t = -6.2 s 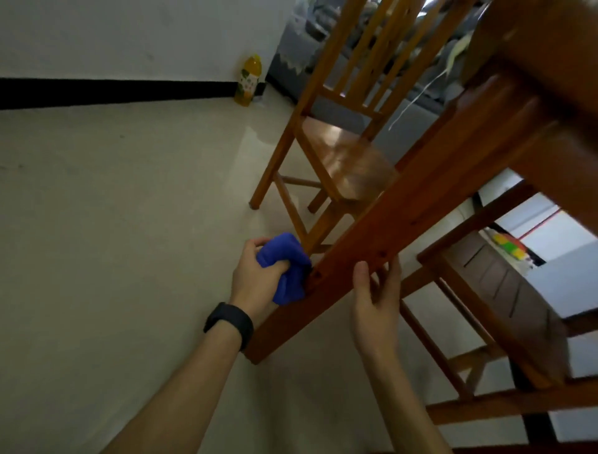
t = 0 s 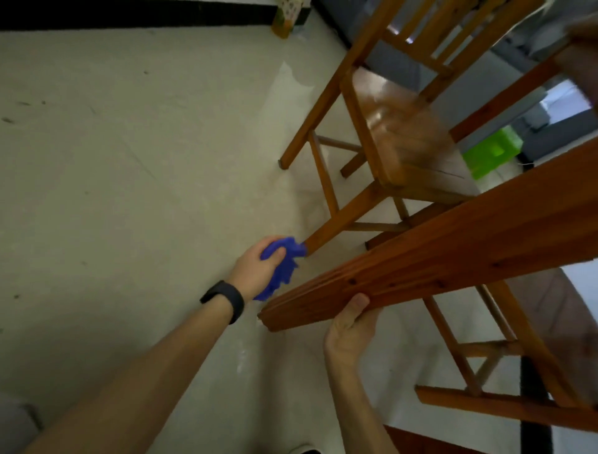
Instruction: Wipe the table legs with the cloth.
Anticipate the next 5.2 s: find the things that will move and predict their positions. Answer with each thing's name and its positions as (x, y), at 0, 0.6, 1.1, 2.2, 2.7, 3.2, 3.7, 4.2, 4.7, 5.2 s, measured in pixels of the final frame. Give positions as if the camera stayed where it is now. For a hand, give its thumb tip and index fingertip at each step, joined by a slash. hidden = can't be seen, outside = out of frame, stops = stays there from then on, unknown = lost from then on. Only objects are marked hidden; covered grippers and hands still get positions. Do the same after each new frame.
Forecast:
blue cloth: (282, 263) (375, 215) (348, 252) (258, 344) (288, 304) outside hidden hidden hidden hidden
left hand: (284, 245)/(288, 238) (380, 195)/(393, 178) (363, 228)/(374, 222) (271, 308)/(276, 304) (282, 318)/(289, 296) outside unknown
right hand: (366, 293)/(372, 278) (447, 283)/(547, 262) (442, 283)/(516, 263) (427, 297)/(493, 272) (352, 347)/(372, 302) outside unknown

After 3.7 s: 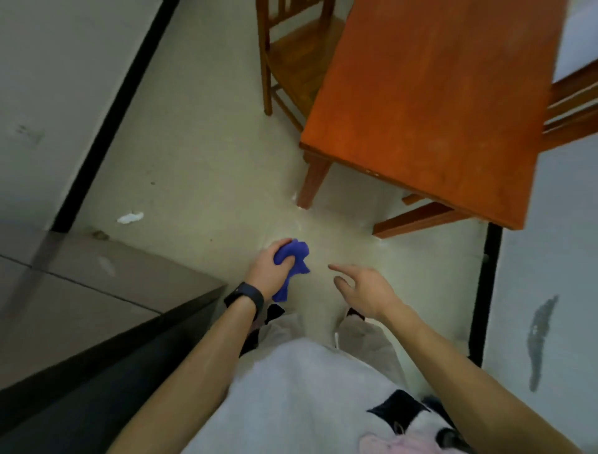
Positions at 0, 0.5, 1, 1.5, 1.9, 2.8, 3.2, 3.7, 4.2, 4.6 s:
blue cloth: (292, 262) (557, 331) outside outside outside outside outside outside outside outside
left hand: (291, 255)/(292, 239) (535, 346)/(575, 304) outside outside outside outside outside outside outside outside
right hand: (337, 277)/(329, 264) (561, 335)/(572, 317) outside outside outside outside outside outside outside outside

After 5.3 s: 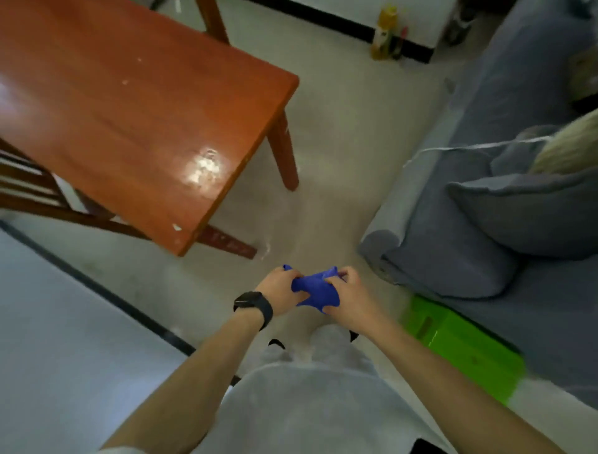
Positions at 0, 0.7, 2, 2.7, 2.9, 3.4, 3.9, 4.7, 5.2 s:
blue cloth: (316, 288) (259, 344) (278, 313) (251, 264) (232, 249) (240, 251) (220, 237) (220, 245) (219, 244)
left hand: (305, 292)/(303, 281) (241, 340)/(233, 325) (273, 327)/(267, 300) (184, 260)/(157, 244) (191, 258)/(170, 242) (184, 243)/(160, 242) (200, 247)/(204, 239) (197, 250)/(203, 240) (194, 253)/(204, 245)
right hand: (324, 309)/(325, 285) (273, 327)/(265, 325) (274, 328)/(261, 285) (254, 269)/(249, 249) (239, 255)/(232, 236) (247, 252)/(236, 245) (226, 243)/(215, 243) (227, 249)/(213, 244) (226, 249)/(211, 243)

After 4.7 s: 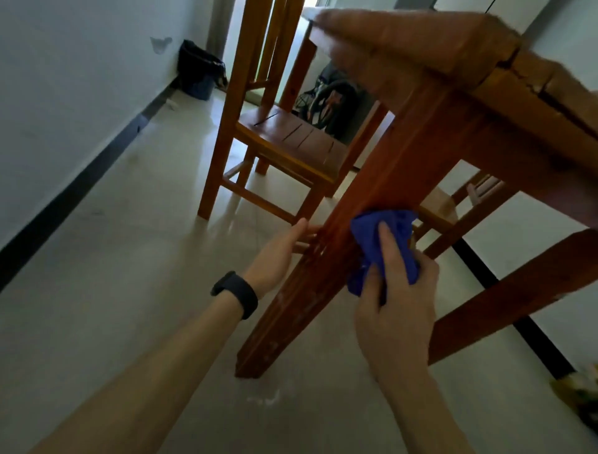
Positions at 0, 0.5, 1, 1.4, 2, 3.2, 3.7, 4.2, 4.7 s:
blue cloth: (381, 247) (363, 251) (427, 143) (420, 145) (296, 291) (269, 320) (281, 364) (336, 264) (371, 240)
left hand: (305, 220)/(326, 228) (300, 215)/(324, 229) (304, 207)/(329, 217) (312, 205)/(333, 216) (298, 272)/(299, 251) (262, 330)/(282, 298) (279, 364)/(296, 344) (329, 235)/(338, 215) (338, 234)/(342, 216)
right hand: (369, 273)/(386, 226) (346, 280)/(362, 231) (414, 191)/(434, 135) (421, 191)/(429, 139) (316, 326)/(310, 279) (340, 288)/(353, 267) (299, 349)/(307, 338) (312, 289)/(324, 267) (345, 268)/(370, 240)

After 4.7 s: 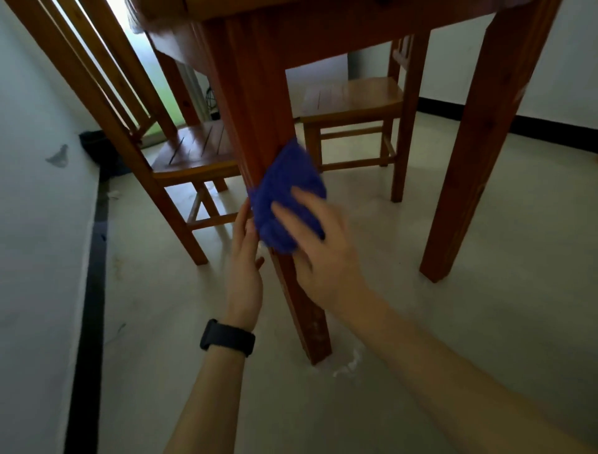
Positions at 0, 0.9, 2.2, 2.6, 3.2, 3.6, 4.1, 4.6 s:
blue cloth: (287, 197) (318, 244) (336, 315) (331, 310) (318, 352) (319, 343) (327, 365) (309, 349)
left hand: (253, 217)/(254, 195) (271, 161)/(232, 133) (256, 181)/(223, 162) (273, 217)/(251, 207) (281, 217)/(258, 204) (280, 225)/(257, 211) (272, 229)/(255, 212) (300, 343)/(295, 345)
right hand: (287, 236)/(284, 199) (318, 252)/(314, 255) (335, 322)/(339, 311) (324, 323)/(335, 306) (323, 340)/(315, 341) (328, 335)/(317, 335) (331, 370)/(327, 354) (310, 341)/(315, 331)

